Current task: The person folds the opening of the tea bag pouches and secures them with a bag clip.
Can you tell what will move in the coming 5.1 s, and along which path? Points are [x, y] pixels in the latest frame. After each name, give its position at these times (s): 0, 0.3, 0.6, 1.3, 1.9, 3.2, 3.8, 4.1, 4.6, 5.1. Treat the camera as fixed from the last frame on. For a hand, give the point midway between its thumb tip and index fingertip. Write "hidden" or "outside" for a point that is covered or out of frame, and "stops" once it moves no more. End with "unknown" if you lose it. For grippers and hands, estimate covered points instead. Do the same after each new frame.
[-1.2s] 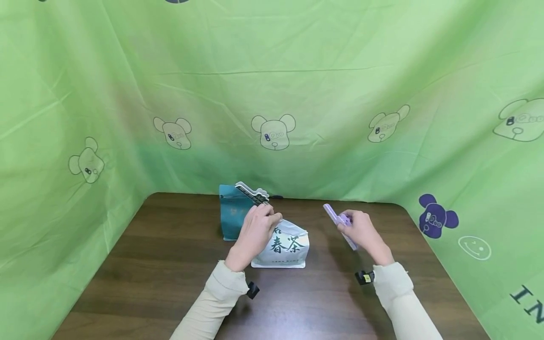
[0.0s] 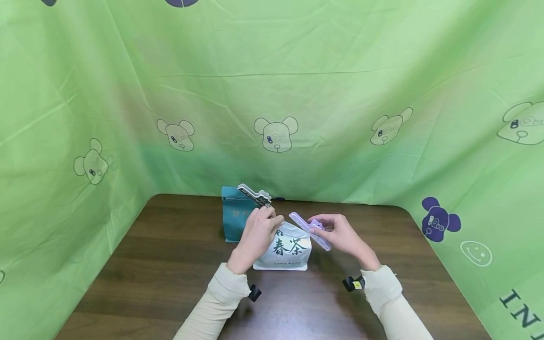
purple bag clip: [311, 230] [312, 230] [310, 227] [309, 226] [312, 230] [304, 230] [300, 228] [300, 228] [296, 226] [292, 225]
right hand: [324, 226] [324, 222] [323, 221] [323, 225] [327, 228] [318, 227] [315, 225] [315, 225] [312, 223] [308, 221]

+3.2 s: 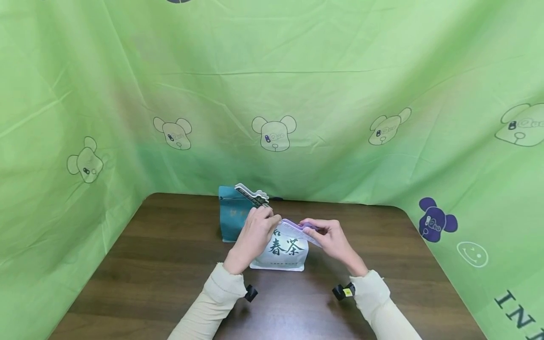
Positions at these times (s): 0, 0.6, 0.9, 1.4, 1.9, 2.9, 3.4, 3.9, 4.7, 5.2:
purple bag clip: [302, 230] [298, 228] [298, 228] [295, 226] [291, 225] [287, 222] [284, 220] stops
left hand: [296, 223] [293, 219] [292, 216] [291, 215] [290, 213] [290, 213] [286, 211] [286, 214] [288, 215] [290, 217]
right hand: [316, 227] [313, 225] [313, 226] [310, 224] [305, 221] [303, 219] [302, 218] [302, 217] [292, 221] [296, 222]

